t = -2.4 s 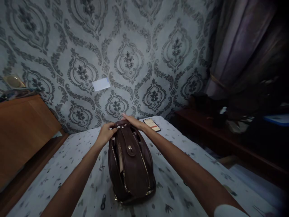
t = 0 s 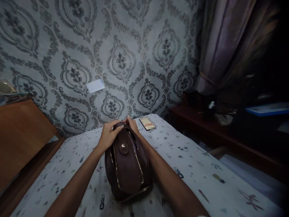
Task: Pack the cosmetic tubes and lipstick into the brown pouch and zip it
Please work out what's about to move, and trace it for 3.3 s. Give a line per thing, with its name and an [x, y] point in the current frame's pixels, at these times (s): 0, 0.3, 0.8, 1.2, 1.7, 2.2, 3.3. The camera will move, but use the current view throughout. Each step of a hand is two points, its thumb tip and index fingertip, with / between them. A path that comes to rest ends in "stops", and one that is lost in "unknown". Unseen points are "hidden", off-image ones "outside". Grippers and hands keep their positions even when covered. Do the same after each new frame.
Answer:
brown leather zip pouch: [128, 162] [128, 162] [126, 165] [125, 164] [126, 165] [128, 164] [123, 166]
left hand: [123, 126]/[124, 127] [120, 128]/[122, 125] [107, 142]/[108, 138] [112, 141]/[112, 139] [106, 140]/[111, 139] [112, 132]/[116, 130] [104, 149]/[110, 142]
right hand: [128, 114]/[123, 124] [126, 114]/[122, 125] [112, 139]/[115, 138] [113, 128]/[113, 127] [111, 132]/[111, 131] [111, 130]/[107, 130] [122, 125]/[124, 134]

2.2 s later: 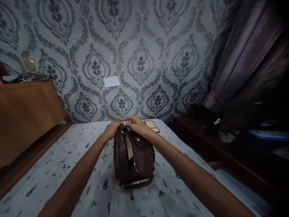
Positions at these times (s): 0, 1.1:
left hand: [122, 126]/[126, 125] [117, 138]/[123, 133]
right hand: [125, 123]/[121, 122] [139, 121]/[138, 129]

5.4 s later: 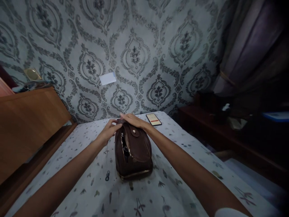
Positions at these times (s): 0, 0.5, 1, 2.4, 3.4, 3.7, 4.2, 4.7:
left hand: [123, 125]/[120, 124] [119, 126]/[121, 129] [121, 132]/[122, 134] [122, 146]/[127, 136] [120, 133]/[121, 130] [121, 131]/[124, 127] [120, 131]/[123, 129] [121, 126]/[125, 125]

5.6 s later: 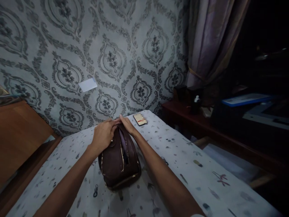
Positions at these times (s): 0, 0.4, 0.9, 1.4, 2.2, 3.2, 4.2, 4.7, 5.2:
brown leather zip pouch: [120, 157] [119, 156] [119, 154] [120, 154] [118, 157] [115, 156] [108, 157] [108, 157] [110, 156]
left hand: [115, 126]/[117, 127] [115, 126]/[118, 129] [103, 126]/[108, 123] [100, 128]/[111, 123] [115, 132]/[118, 131] [97, 133]/[101, 129] [101, 140]/[106, 129] [104, 143]/[105, 129] [107, 144]/[106, 129]
right hand: [120, 114]/[111, 123] [113, 123]/[111, 122] [116, 117]/[110, 120] [118, 114]/[111, 120] [124, 125]/[116, 128] [115, 129]/[111, 130] [106, 140]/[103, 141] [109, 154]/[106, 141] [115, 152]/[109, 139]

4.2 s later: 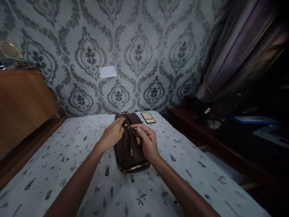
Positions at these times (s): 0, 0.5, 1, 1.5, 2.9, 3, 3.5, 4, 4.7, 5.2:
brown leather zip pouch: [131, 143] [131, 143] [132, 142] [132, 142] [139, 146] [138, 146] [138, 144] [139, 145] [139, 145] [137, 143]
left hand: [122, 127]/[126, 118] [126, 130]/[126, 118] [128, 132]/[126, 118] [126, 131]/[130, 127] [145, 130]/[146, 128] [144, 128]/[144, 127] [144, 124]/[144, 126] [148, 130]/[147, 133] [148, 136]/[149, 137] [141, 145]/[139, 126]
right hand: [137, 127]/[131, 127] [134, 140]/[132, 128] [140, 139]/[135, 127] [133, 137]/[130, 131] [153, 134]/[149, 127] [149, 138]/[149, 128] [146, 143]/[146, 132] [148, 141]/[147, 131] [147, 143]/[147, 130] [147, 143]/[145, 131]

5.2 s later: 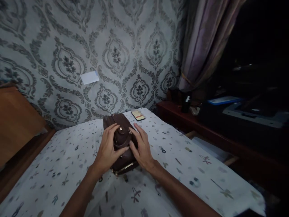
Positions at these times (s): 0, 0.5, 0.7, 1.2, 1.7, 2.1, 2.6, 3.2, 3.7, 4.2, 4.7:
brown leather zip pouch: [121, 143] [116, 142] [116, 143] [116, 142] [117, 143] [116, 143] [115, 144] [116, 144] [117, 145] [122, 145] [124, 144]
left hand: [125, 143]/[120, 126] [115, 149]/[110, 124] [116, 149]/[111, 124] [116, 150]/[111, 125] [119, 147]/[114, 126] [116, 153]/[112, 130] [113, 153]/[111, 132] [108, 141]/[114, 136] [110, 145]/[115, 141] [129, 141]/[135, 134] [131, 131]/[130, 134]
right hand: [131, 141]/[127, 129] [113, 149]/[112, 149] [112, 142]/[119, 150] [119, 145]/[127, 154] [123, 141]/[124, 149] [116, 148]/[116, 141] [119, 151]/[114, 143] [118, 148]/[114, 145] [124, 146]/[117, 141] [134, 139]/[133, 130] [124, 155]/[128, 127]

